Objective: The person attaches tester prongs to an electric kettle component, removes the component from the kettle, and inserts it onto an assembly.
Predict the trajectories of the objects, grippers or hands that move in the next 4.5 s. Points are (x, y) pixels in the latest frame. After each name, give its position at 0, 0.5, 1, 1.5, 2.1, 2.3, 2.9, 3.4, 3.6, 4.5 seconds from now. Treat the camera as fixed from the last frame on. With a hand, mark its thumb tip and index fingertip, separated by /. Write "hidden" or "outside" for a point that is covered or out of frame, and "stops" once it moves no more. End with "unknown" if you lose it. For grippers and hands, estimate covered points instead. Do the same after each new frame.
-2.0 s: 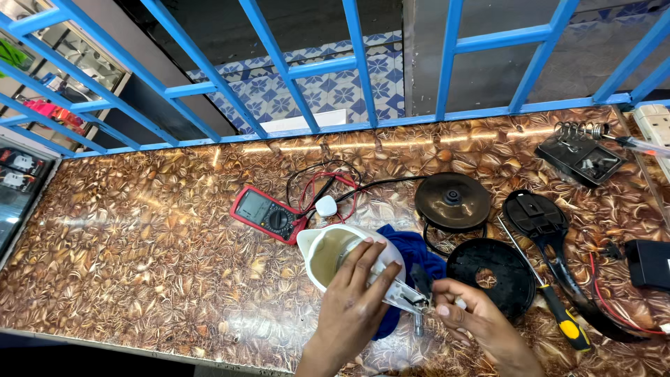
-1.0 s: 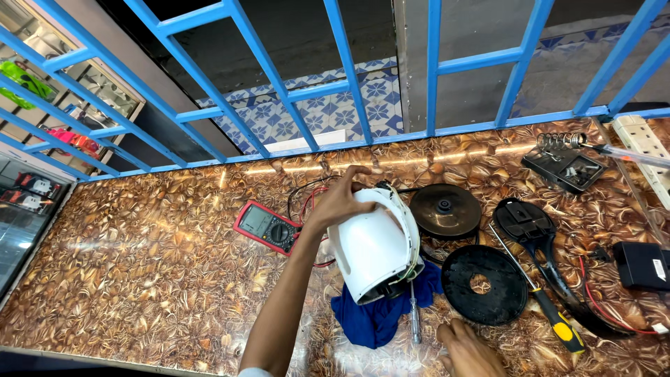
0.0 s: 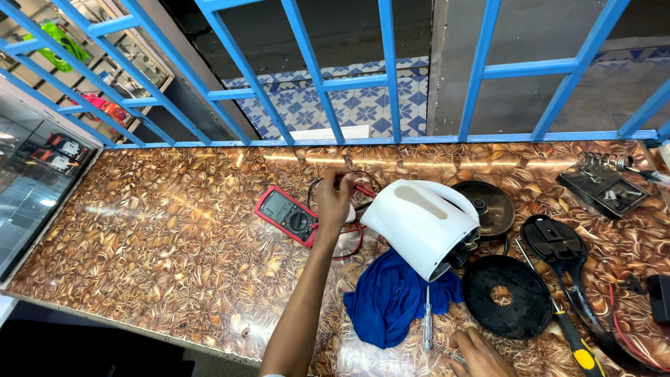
red multimeter probe: (363, 190) (365, 191) (355, 204) (323, 174) (328, 229) (364, 275) (516, 333) (586, 366) (516, 370) (510, 364)
black multimeter probe: hidden hidden hidden (311, 202) (314, 240) (332, 275) (352, 296) (358, 336) (413, 317) (426, 317)
left hand: (349, 176)/(353, 176) (347, 190)/(354, 190) (350, 202)/(354, 188) (305, 174)/(310, 171) (310, 215)/(312, 223) (337, 253)/(343, 266) (360, 301)/(376, 294) (397, 324)/(412, 342) (439, 276)/(455, 280) (446, 289)/(453, 277)
right hand: (449, 363)/(452, 352) (448, 360)/(454, 351) (446, 363)/(451, 353) (448, 369)/(450, 357) (432, 345)/(432, 323) (422, 336)/(416, 307) (525, 334)/(518, 323) outside/(569, 337) (501, 358)/(497, 319) (502, 359)/(489, 321)

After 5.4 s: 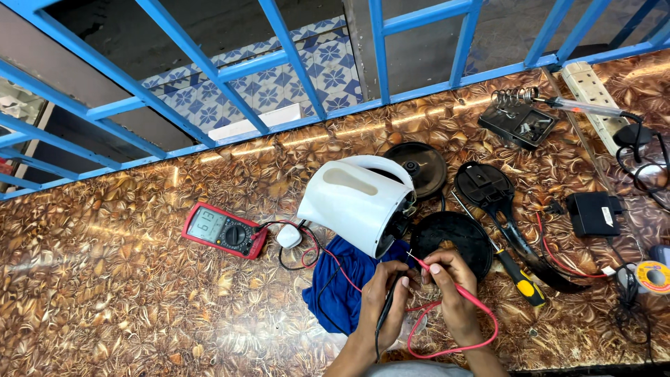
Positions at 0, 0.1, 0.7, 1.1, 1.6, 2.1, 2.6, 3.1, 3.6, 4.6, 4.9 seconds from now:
red multimeter probe: (442, 278) (441, 275) (462, 244) (455, 240) (452, 239) stops
black multimeter probe: (386, 306) (387, 305) (403, 284) (403, 285) (396, 288) (385, 286) (394, 284) (394, 285) (392, 286) (384, 285) (384, 286)
left hand: (405, 279)/(409, 272) (405, 278)/(407, 268) (406, 268)/(407, 250) (408, 264)/(409, 252) (404, 268)/(405, 258) (401, 265)/(387, 265) (411, 266)/(398, 267) (410, 263)/(401, 265) (408, 261)/(399, 263) (403, 262)/(393, 265) (401, 261)/(393, 266)
right hand: (434, 265)/(426, 266) (434, 262)/(427, 262) (431, 239)/(427, 235) (421, 233)/(421, 229) (421, 235)/(418, 229) (416, 236)/(415, 233) stops

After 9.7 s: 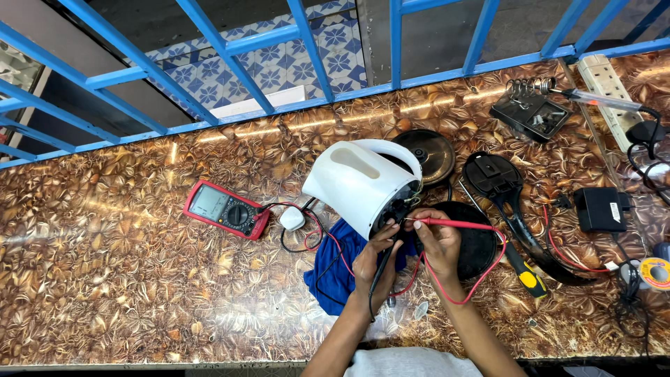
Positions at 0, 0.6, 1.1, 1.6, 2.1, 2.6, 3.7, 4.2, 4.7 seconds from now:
white electric kettle body: (361, 186) (361, 186) (361, 186) (361, 186) (361, 186) (361, 186) (371, 189) (374, 262) (375, 269)
red multimeter probe: (453, 223) (453, 223) (451, 223) (451, 227) (407, 296) (412, 276) (445, 282) stops
black multimeter probe: (381, 267) (381, 266) (381, 267) (381, 266) (347, 298) (356, 275) (358, 271) hidden hidden
small translucent plastic piece: (421, 310) (421, 310) (421, 310) (421, 310) (421, 310) (421, 310) (449, 287) (458, 281) (472, 271)
left hand: (401, 244)/(393, 245) (401, 243)/(392, 244) (400, 243)/(390, 242) (400, 244)/(392, 244) (364, 268)/(357, 270) (324, 262)/(353, 250) (329, 149)/(331, 151) (333, 271)/(333, 262) (349, 287)/(353, 278)
right hand: (416, 222)/(417, 218) (415, 222)/(416, 219) (415, 223)/(415, 218) (415, 224)/(416, 221) (417, 277)/(403, 277) (424, 290)/(413, 285) (449, 296)/(440, 285) (457, 272)/(477, 274) (446, 275)/(447, 252)

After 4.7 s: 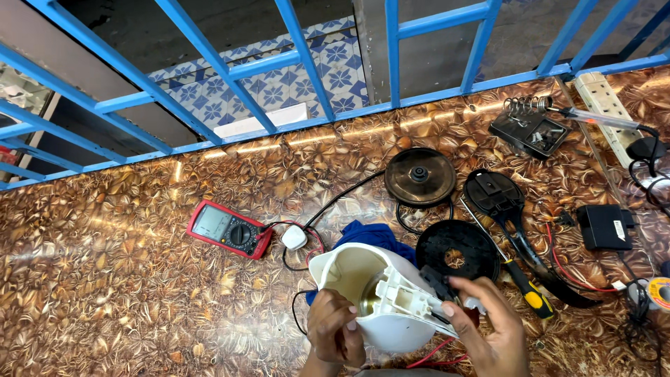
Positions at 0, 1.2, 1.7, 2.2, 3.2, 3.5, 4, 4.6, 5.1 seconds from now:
white electric kettle body: (377, 298) (381, 298) (385, 293) (381, 299) (363, 307) (354, 278) (343, 265) (341, 258) (383, 282)
small translucent plastic piece: (474, 304) (481, 311) (482, 314) (479, 318) (497, 324) (514, 317) (501, 311) (484, 310) hidden
small black kettle switch: (438, 282) (443, 291) (439, 291) (435, 299) (362, 269) (285, 220) hidden hidden (319, 242)
left hand: (349, 322)/(353, 313) (418, 325)/(410, 296) (427, 322)/(421, 296) (408, 315)/(405, 299) (368, 313)/(361, 289) (316, 259)/(301, 246) (318, 244)/(325, 234) (317, 240)/(319, 229) (364, 272)/(350, 251)
right hand: (448, 307)/(448, 281) (455, 312)/(457, 293) (451, 314)/(452, 294) (448, 319)/(449, 300) (476, 325)/(466, 308) (498, 307)/(484, 303) (484, 301)/(468, 302) (468, 299)/(453, 298) (466, 298)/(455, 288)

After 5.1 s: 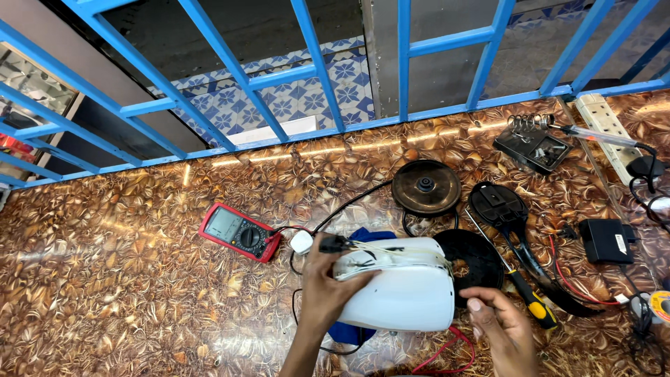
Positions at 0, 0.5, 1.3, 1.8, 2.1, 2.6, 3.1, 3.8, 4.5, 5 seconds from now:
white electric kettle body: (394, 283) (417, 298) (422, 302) (417, 303) (417, 302) (420, 307) (417, 320) (414, 317) (411, 318) (408, 318)
small translucent plastic piece: hidden hidden hidden hidden (514, 297) (487, 280) (493, 284) (507, 287) (522, 290) (524, 293)
small black kettle switch: (333, 243) (390, 262) (409, 277) (405, 278) (423, 273) (443, 269) (446, 278) (481, 271) stops
left hand: (376, 272)/(362, 253) (407, 301)/(407, 266) (382, 310)/(376, 297) (375, 303)/(373, 302) (383, 309)/(381, 304) (407, 298)/(407, 294) (437, 291)/(436, 295) (469, 267)/(468, 275) stops
right hand: (474, 303)/(463, 294) (470, 301)/(476, 292) (485, 304)/(486, 297) (483, 303)/(483, 297) (492, 293)/(495, 290) (464, 285)/(451, 259) (461, 288)/(456, 277) (499, 269)/(478, 273) (495, 273)/(491, 261) (492, 279)/(508, 262)

